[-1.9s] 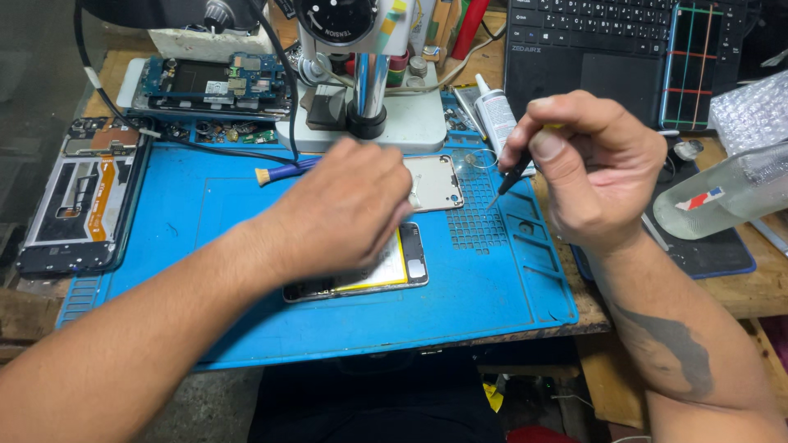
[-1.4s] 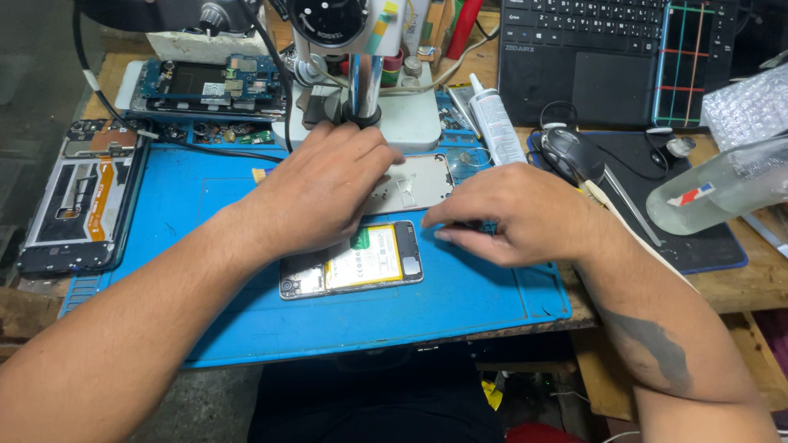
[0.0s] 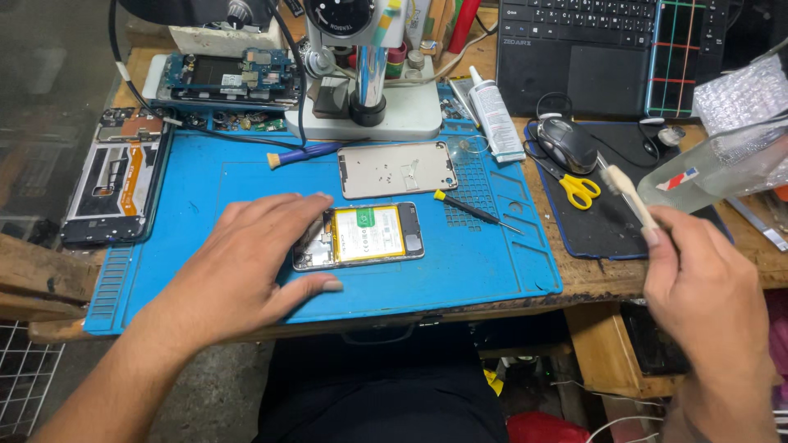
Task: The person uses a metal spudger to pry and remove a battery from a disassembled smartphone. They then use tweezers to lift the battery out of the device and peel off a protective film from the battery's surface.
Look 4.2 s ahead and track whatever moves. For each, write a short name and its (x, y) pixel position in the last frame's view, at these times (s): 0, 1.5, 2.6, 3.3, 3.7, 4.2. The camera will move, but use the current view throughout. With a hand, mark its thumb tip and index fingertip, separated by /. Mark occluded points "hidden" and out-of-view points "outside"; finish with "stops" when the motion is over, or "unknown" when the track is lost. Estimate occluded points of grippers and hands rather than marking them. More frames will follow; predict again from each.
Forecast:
opened white smartphone with battery: (357, 236) (395, 252) (342, 264) (354, 234) (372, 241) (384, 186)
cream toothbrush: (640, 212) (441, 299) (598, 239) stops
metal tweezers: (605, 165) (605, 165) (605, 165) (614, 183) (623, 171) (728, 143)
left hand: (336, 284)/(325, 195) (365, 279)/(373, 255) (303, 259)/(317, 236) (418, 279)/(324, 175) (409, 312)/(319, 145) (396, 267)/(372, 93)
right hand: (652, 229)/(656, 212) (456, 333)/(442, 298) (645, 200)/(645, 185) (619, 205)/(624, 196) (638, 202)/(629, 194) (678, 190)/(669, 183)

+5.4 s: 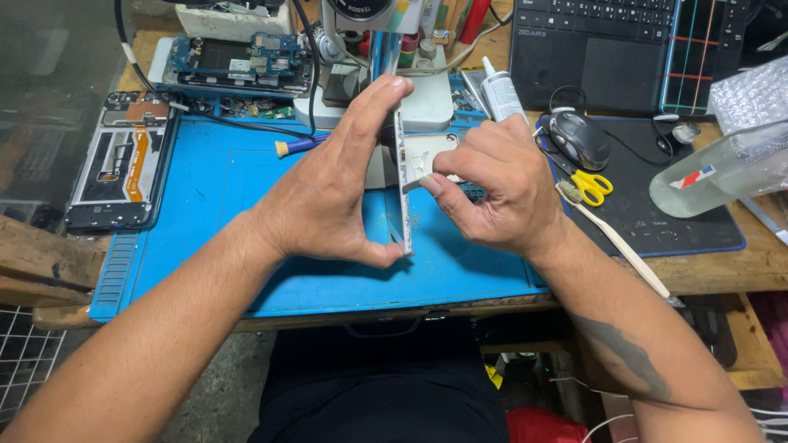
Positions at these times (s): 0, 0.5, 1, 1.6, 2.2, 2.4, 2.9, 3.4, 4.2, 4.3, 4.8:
metal tweezers: (425, 180) (420, 175) (427, 206) (427, 184) (436, 164) (433, 163) (427, 165) (427, 183) (424, 141) (423, 143) (502, 126)
right hand: (424, 182)/(440, 175) (425, 180)/(439, 171) (423, 212)/(441, 196) (422, 192)/(439, 179) (425, 174)/(442, 161) (423, 168)/(442, 159) (423, 170)/(440, 163) (424, 175)/(442, 168) (418, 147)/(440, 145) (419, 147)/(442, 145) (492, 120)/(489, 106)

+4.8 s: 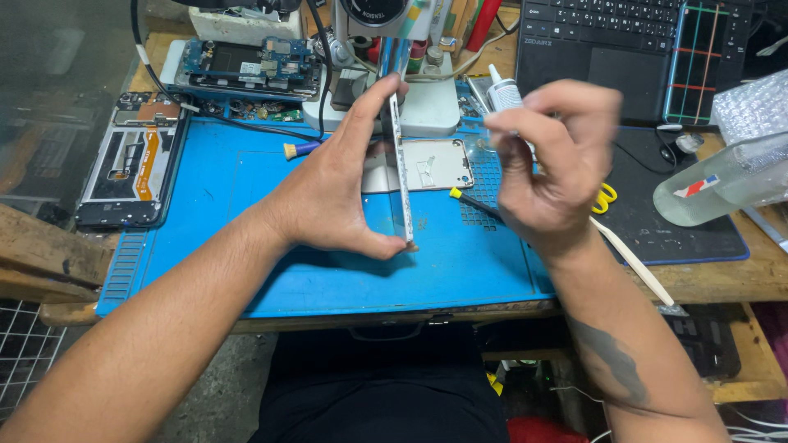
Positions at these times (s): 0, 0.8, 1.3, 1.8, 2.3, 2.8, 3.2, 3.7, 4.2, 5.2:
metal tweezers: (511, 128) (552, 69) (541, 180) (563, 203) stops
flat metal pry blade: (767, 229) (767, 229) (767, 229) (767, 229) (771, 223) (670, 181) (463, 95) (450, 142) (469, 162) (469, 162)
left hand: (407, 246)/(396, 76) (416, 270)/(410, 91) (418, 226)/(384, 72) (416, 225)/(391, 81) (420, 224)/(391, 75) (421, 222)/(401, 76) (423, 203)/(410, 68) (425, 193)/(408, 72) (425, 187)/(407, 69) (427, 186)/(411, 72)
right hand: (498, 124)/(496, 110) (532, 116)/(539, 79) (544, 188)/(549, 178) (763, 162)/(772, 151) (763, 234)/(771, 240) outside (482, 122)/(488, 86) (473, 164)/(445, 147) (452, 185)/(425, 164) (456, 188)/(429, 166)

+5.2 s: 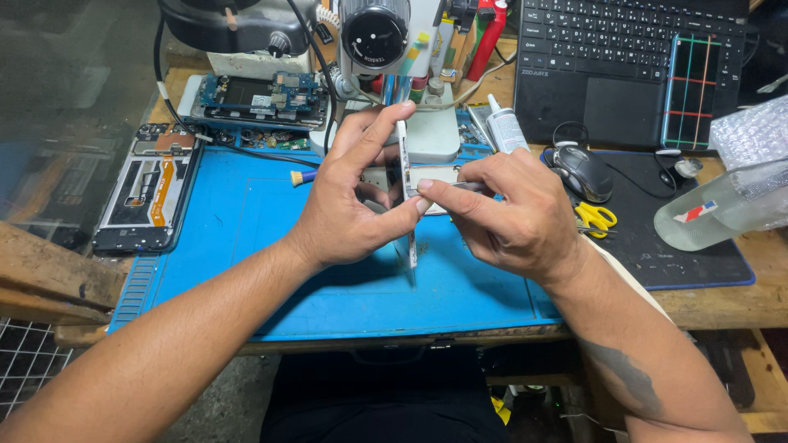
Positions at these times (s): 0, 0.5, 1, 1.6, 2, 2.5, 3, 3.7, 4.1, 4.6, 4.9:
flat metal pry blade: (461, 186) (463, 185) (464, 190) (462, 188) (461, 188) (429, 185) (424, 183) hidden hidden hidden hidden
left hand: (425, 206)/(409, 102) (423, 206)/(414, 107) (425, 215)/(410, 105) (425, 211)/(415, 107) (425, 211)/(413, 107) (427, 218)/(419, 107) (424, 223)/(424, 111) stops
right hand: (453, 208)/(426, 188) (454, 204)/(425, 184) (450, 211)/(426, 195) (459, 209)/(427, 189) (457, 209)/(427, 190) (443, 188)/(446, 178) (429, 187)/(437, 185) stops

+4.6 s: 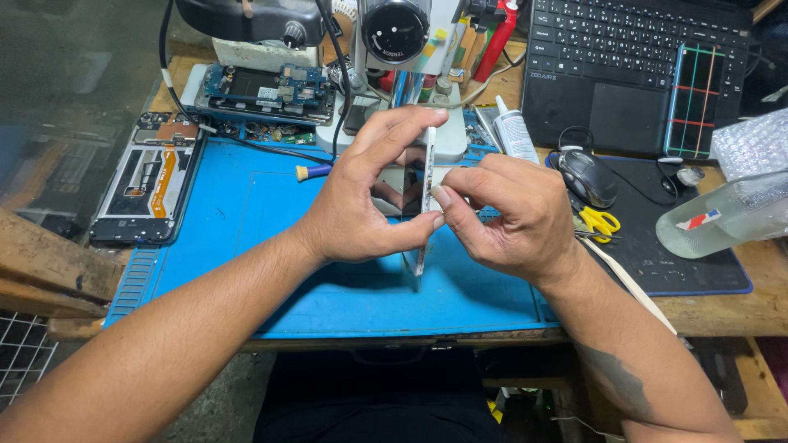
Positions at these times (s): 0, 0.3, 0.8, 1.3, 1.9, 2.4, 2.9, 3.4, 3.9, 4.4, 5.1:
flat metal pry blade: hidden hidden hidden (447, 179) (435, 189) (437, 186) (444, 179) (443, 178) (441, 182) (446, 162) (454, 137)
right hand: (441, 190)/(446, 186) (440, 189)/(446, 185) (442, 194)/(449, 190) (453, 180)/(460, 175) (440, 198)/(446, 187) (442, 195)/(450, 183) (452, 179)/(457, 171) (450, 181)/(452, 172) (451, 183)/(453, 177) (455, 169)/(457, 156) (459, 140)/(464, 135)

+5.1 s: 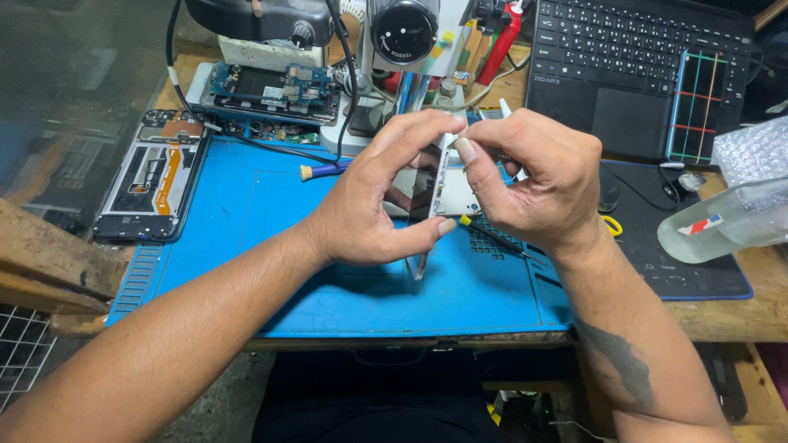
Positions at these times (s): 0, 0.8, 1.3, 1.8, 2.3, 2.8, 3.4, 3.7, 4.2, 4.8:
flat metal pry blade: (459, 139) (451, 153) (449, 164) (449, 166) (457, 149) (461, 144) (458, 158) (459, 148) stops
right hand: (464, 142)/(469, 137) (460, 159)/(465, 159) (453, 174)/(463, 167) (452, 175)/(461, 169) (460, 153)/(471, 150) (464, 152)/(471, 154) (461, 162)/(468, 162) (461, 155)/(468, 156) (460, 165)/(467, 166) (469, 155)/(474, 147)

